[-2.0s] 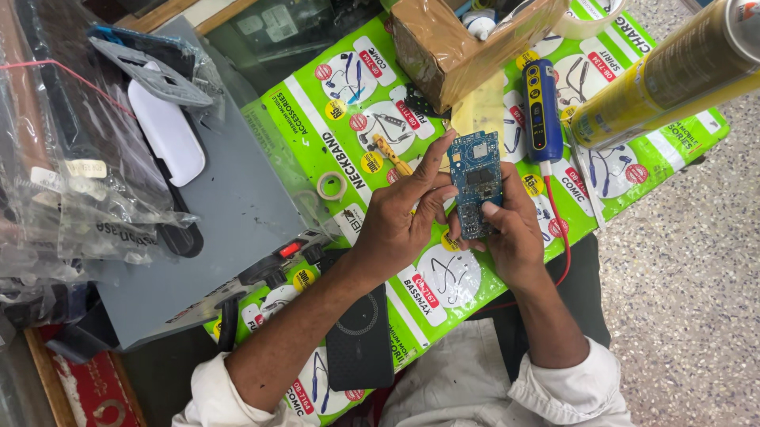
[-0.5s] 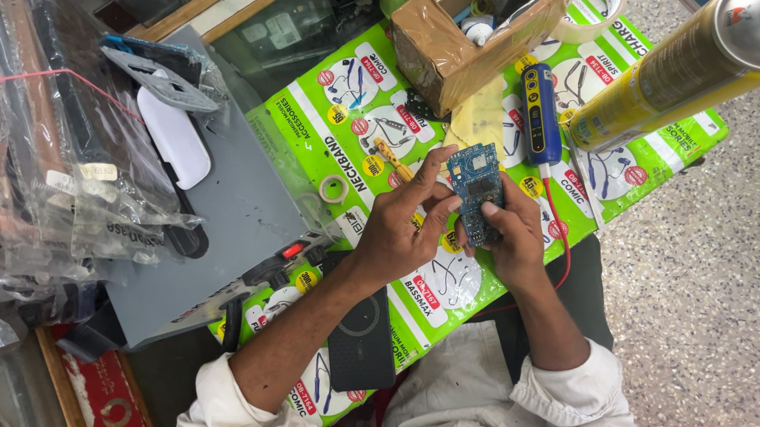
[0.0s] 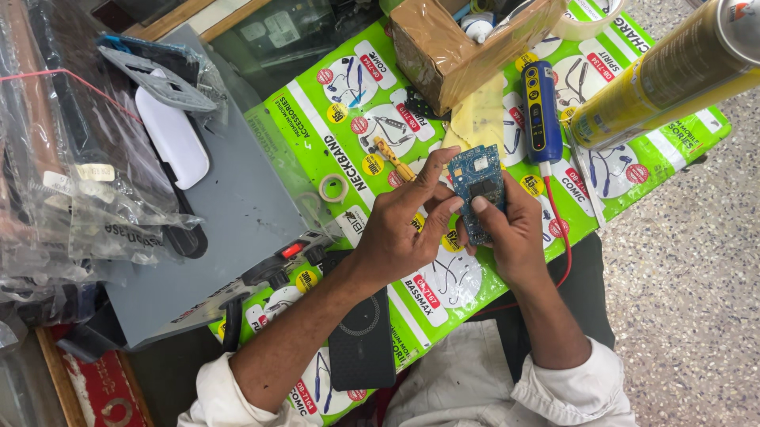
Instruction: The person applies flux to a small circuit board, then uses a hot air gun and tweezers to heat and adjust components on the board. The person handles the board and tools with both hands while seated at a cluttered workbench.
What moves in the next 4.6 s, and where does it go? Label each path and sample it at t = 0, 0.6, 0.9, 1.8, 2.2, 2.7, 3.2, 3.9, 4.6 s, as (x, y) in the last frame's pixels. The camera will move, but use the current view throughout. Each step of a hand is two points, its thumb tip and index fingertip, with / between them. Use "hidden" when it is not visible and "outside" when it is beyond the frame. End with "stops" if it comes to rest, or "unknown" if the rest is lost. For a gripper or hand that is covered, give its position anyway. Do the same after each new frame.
blue circuit board: (480, 193) (491, 195) (489, 192) (466, 200) (466, 201) (476, 201) (478, 197) (480, 186) (562, 211)
left hand: (458, 203)/(451, 142) (467, 205)/(465, 146) (466, 201)/(463, 141) (470, 192)/(447, 156) (460, 188)/(446, 158) (465, 182)/(461, 159) (454, 173)/(453, 152) (441, 173)/(449, 147) (491, 244)/(508, 180)
right hand: (475, 199)/(465, 185) (486, 204)/(477, 184) (470, 221)/(475, 185) (461, 239)/(467, 187) (461, 240)/(471, 184) (470, 239)/(480, 176) (470, 234)/(478, 181) (478, 217)/(485, 183) (644, 210)/(653, 174)

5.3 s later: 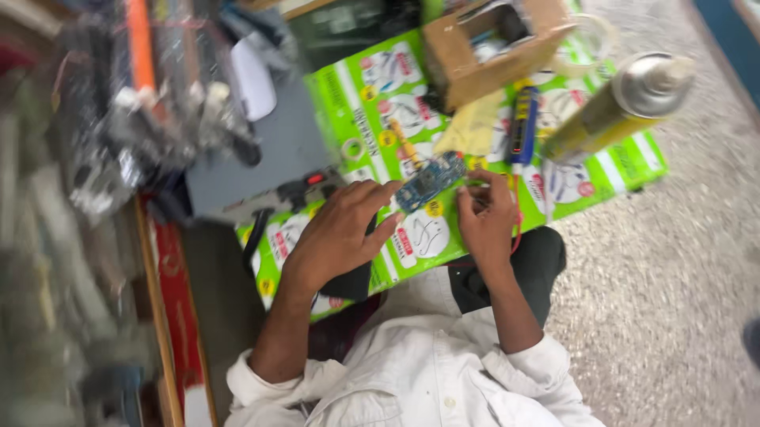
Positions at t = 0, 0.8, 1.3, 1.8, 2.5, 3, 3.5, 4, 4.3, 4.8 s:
blue circuit board: (430, 181) (453, 202) (458, 195) (458, 186) (451, 181) (452, 184) (448, 199) (436, 199) (412, 194) (400, 200)
left hand: (392, 215)/(395, 183) (378, 382)/(364, 372) (371, 355)/(359, 355) outside (288, 424)/outside (349, 341)/(328, 335) (341, 284)/(324, 277) (332, 270)/(316, 264) (327, 245)/(317, 240) (315, 263)/(312, 260)
right hand: (462, 188)/(472, 175) (472, 217)/(476, 205) (477, 212)/(479, 193) (482, 199)/(483, 186) (472, 187)/(475, 178) (472, 195)/(472, 186) (465, 214)/(466, 205) (450, 215)/(450, 203) (416, 195)/(422, 186) (411, 197)/(416, 191)

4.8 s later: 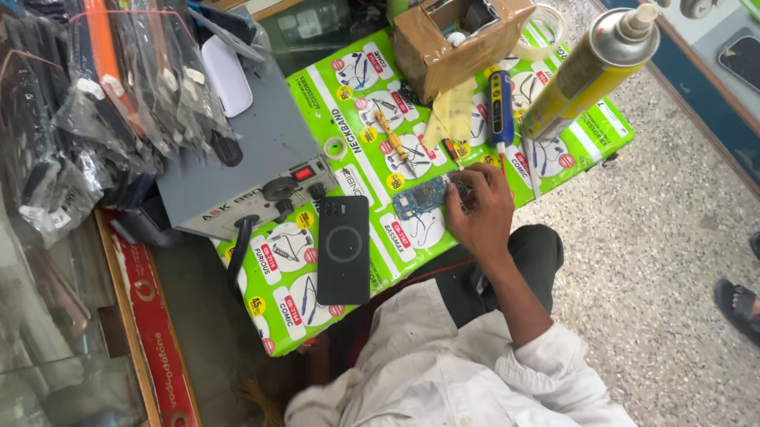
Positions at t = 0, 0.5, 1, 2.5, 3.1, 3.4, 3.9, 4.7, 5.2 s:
black hot air gun with hose: hidden hidden hidden hidden hidden (220, 307) (223, 286) (270, 361) (278, 310)
left hand: (330, 287)/(325, 285) (301, 352)/(314, 352) (273, 404)/(292, 393) outside/(457, 418) (366, 424)/(364, 414) (280, 338)/(236, 324) (222, 304)/(218, 300) (152, 302)/(183, 313) (128, 276)/(151, 270)
right hand: (452, 183)/(457, 174) (351, 390)/(334, 355) (344, 424)/(341, 404) outside outside (401, 356)/(383, 350) (424, 311)/(412, 302) (355, 400)/(347, 366) (369, 351)/(349, 316)

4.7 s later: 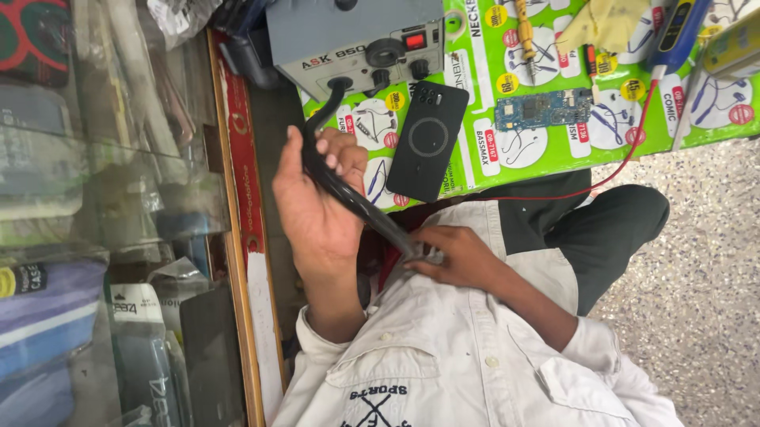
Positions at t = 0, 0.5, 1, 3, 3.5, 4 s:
black hot air gun with hose: (362, 208) (375, 171) (397, 277) hidden (418, 56) outside
left hand: (289, 128)/(310, 144) (279, 98)/(297, 98) (291, 205)/(351, 154) unknown
right hand: (411, 266)/(412, 239) (429, 237)/(420, 203) (430, 253)/(404, 235) (538, 203)/(540, 188) (593, 167)/(599, 159) (416, 16)/outside

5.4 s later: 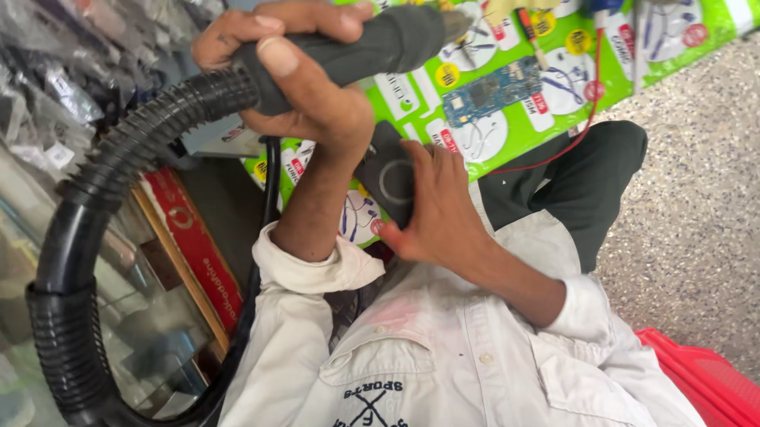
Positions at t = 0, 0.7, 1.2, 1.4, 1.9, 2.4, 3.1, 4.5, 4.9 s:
blue circuit board: (492, 91) (492, 91) (492, 91) (492, 91) (492, 91) (485, 89) (471, 94) outside outside
black smartphone: (392, 178) outside (406, 411) (400, 396) (338, 276) stops
black hot air gun with hose: (344, 57) (387, 128) (412, 107) (377, 87) (358, 25) outside outside outside outside
metal tweezers: (639, 53) (639, 53) (639, 53) (639, 53) (639, 53) (639, 53) (639, 53) (651, 16) (669, 16)
yellow precision screwdriver: (435, 15) (435, 15) (435, 15) (435, 15) outside outside stops
left hand: (275, 47)/(259, 21) (363, 115)/(335, 87) (354, 81)/(334, 52) (300, 57)/(285, 32) (339, 20)/outside outside outside outside outside
right hand: (392, 229)/(413, 144) outside outside/(382, 425) outside/(388, 413) outside (493, 74)/(498, 9) (499, 111)/(521, 40) (654, 43)/(676, 20) (665, 34)/(681, 25)

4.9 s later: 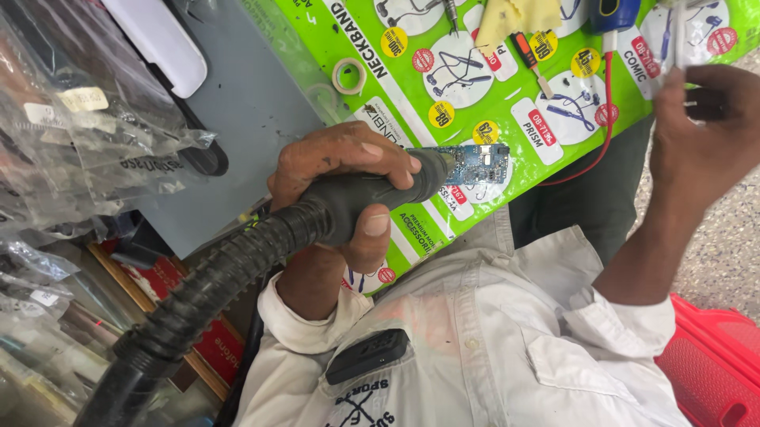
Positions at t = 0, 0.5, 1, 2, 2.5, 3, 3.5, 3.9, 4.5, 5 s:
metal tweezers: (677, 47) (675, 149) (562, 151) (548, 165) (545, 167) (539, 170) (539, 167) (541, 161) stops
left hand: (388, 209)/(363, 148) (389, 206)/(361, 146) (409, 212)/(379, 158) (416, 213)/(384, 164) (416, 212)/(385, 164) (400, 215)/(358, 147) (403, 214)/(364, 144) (397, 212)/(358, 145) (400, 212)/(359, 146) (392, 209)/(352, 143)
right hand: (673, 90)/(689, 81) (680, 185)/(672, 156) (548, 157)/(542, 144) (520, 168)/(532, 155) (519, 170)/(531, 158) (517, 172)/(530, 161) (520, 165)/(531, 158) (525, 160)/(534, 148) (521, 157)/(531, 146) (521, 156)/(529, 146)

